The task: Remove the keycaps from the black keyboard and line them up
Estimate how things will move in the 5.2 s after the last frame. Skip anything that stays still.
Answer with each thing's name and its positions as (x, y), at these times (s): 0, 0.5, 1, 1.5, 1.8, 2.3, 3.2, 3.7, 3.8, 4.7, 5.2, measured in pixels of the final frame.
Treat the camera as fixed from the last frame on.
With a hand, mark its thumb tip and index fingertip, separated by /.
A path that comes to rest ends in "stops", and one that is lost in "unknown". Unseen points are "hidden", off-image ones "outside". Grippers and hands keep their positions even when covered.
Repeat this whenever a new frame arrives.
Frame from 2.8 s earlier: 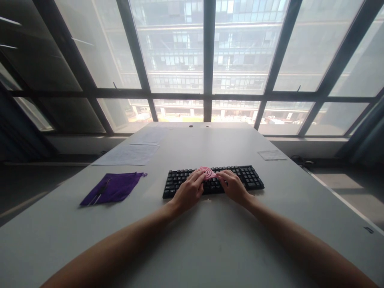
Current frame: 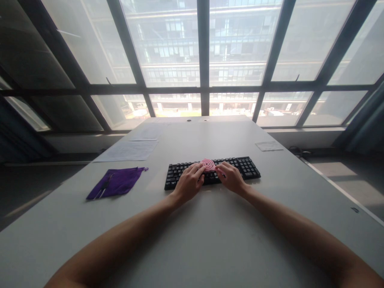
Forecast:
pink spiral hairbrush: (210, 165) (210, 168) (211, 168) (209, 174) (209, 174) (209, 173) (212, 169) (217, 170) (217, 170) (217, 168) (217, 164)
left hand: (203, 176)/(209, 167) (203, 176)/(209, 169) (202, 175)/(209, 169) (201, 175)/(208, 173) (202, 176)/(208, 176) (202, 176)/(209, 174) (204, 177)/(212, 170) (206, 181)/(216, 177) (206, 181)/(216, 176) (206, 182)/(217, 173) (205, 179)/(213, 168)
right hand: (218, 171)/(215, 171) (218, 173)/(216, 174) (220, 172)/(217, 172) (217, 175)/(215, 176) (217, 175)/(214, 176) (217, 174)/(215, 175) (218, 170)/(216, 170) (223, 166)/(224, 170) (223, 166)/(224, 170) (221, 166)/(224, 170) (222, 165)/(221, 165)

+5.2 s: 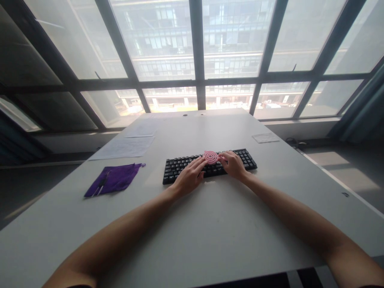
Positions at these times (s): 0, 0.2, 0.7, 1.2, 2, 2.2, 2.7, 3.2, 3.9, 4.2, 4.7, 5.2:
pink spiral hairbrush: (214, 158) (217, 153) (217, 153) (215, 154) (219, 152) (220, 153) (220, 157) (221, 159) (223, 163) (222, 162) stops
left hand: (202, 172)/(210, 161) (202, 172)/(209, 162) (203, 172)/(209, 162) (211, 165)/(214, 156) (218, 162)/(220, 154) (217, 163)/(221, 157) (214, 166)/(221, 161) (214, 168)/(222, 164) (215, 170)/(225, 168) (214, 170)/(225, 167) (216, 169)/(226, 162) (216, 169)/(225, 163)
right hand: (219, 158)/(218, 158) (223, 155)/(221, 154) (222, 156)/(221, 155) (221, 156)/(220, 155) (225, 154)/(224, 154) (225, 156)/(225, 156) (226, 159)/(224, 157) (227, 162)/(224, 158) stops

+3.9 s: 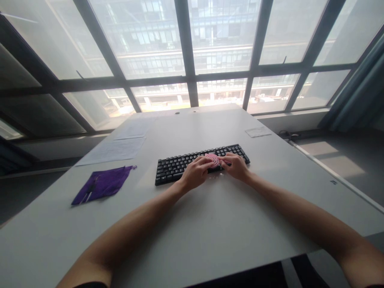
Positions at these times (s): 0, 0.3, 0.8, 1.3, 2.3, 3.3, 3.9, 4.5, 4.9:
pink spiral hairbrush: (215, 161) (215, 159) (217, 157) (216, 158) (222, 150) (226, 147) (228, 147) (230, 147) (229, 150)
left hand: (208, 168)/(217, 165) (207, 168)/(217, 165) (209, 167)/(219, 160) (209, 167)/(218, 160) (209, 167)/(217, 160) (217, 153)/(226, 150) (216, 157)/(227, 149) stops
right hand: (221, 161)/(217, 158) (222, 161)/(217, 157) (223, 159)/(219, 155) (223, 160)/(219, 156) (229, 153)/(226, 151) (233, 151)/(229, 150) (235, 150)/(231, 147) stops

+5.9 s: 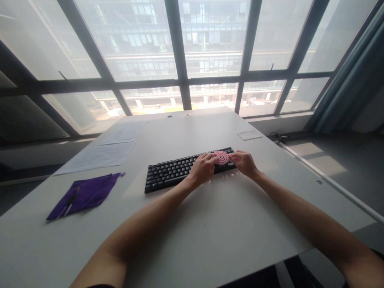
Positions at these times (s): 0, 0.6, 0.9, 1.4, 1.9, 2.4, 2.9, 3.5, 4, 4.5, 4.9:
pink spiral hairbrush: (224, 158) (232, 151) (233, 150) (235, 152) (235, 153) (235, 156) (235, 151) (235, 148) (235, 147) (221, 149) (225, 149)
left hand: (213, 164)/(221, 159) (222, 168)/(224, 156) (223, 169)/(224, 156) (221, 168)/(224, 157) (221, 168)/(224, 156) (221, 168)/(224, 156) (221, 168)/(225, 158) (220, 168)/(225, 161) (220, 168)/(226, 161) (216, 163)/(216, 151) (219, 164)/(219, 153)
right hand: (229, 156)/(227, 157) (238, 151)/(237, 152) (239, 150)/(237, 151) (241, 151)/(240, 152) (241, 152)/(241, 154) (240, 154)/(240, 156) (240, 151)/(240, 151) (240, 150)/(240, 152) (240, 149)/(240, 151) (229, 156)/(224, 152) (232, 154)/(227, 152)

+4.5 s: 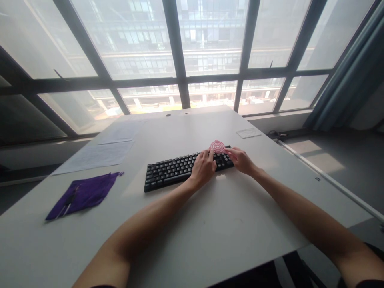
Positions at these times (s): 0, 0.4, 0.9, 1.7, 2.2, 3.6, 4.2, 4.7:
pink spiral hairbrush: (220, 147) (224, 148) (223, 148) (228, 148) (250, 134) (257, 144) stops
left hand: (215, 161)/(215, 149) (218, 162)/(218, 151) (219, 161)/(217, 147) (219, 163)/(219, 152) (219, 164)/(219, 154) (220, 164)/(220, 156) (216, 158)/(215, 150) (161, 176)/(159, 164)
right hand: (229, 154)/(223, 151) (231, 152)/(226, 150) (231, 152)/(225, 150) (237, 150)/(231, 149) (258, 137)/(255, 137) (259, 146)/(262, 148) (251, 145)/(250, 142) (236, 150)/(233, 150)

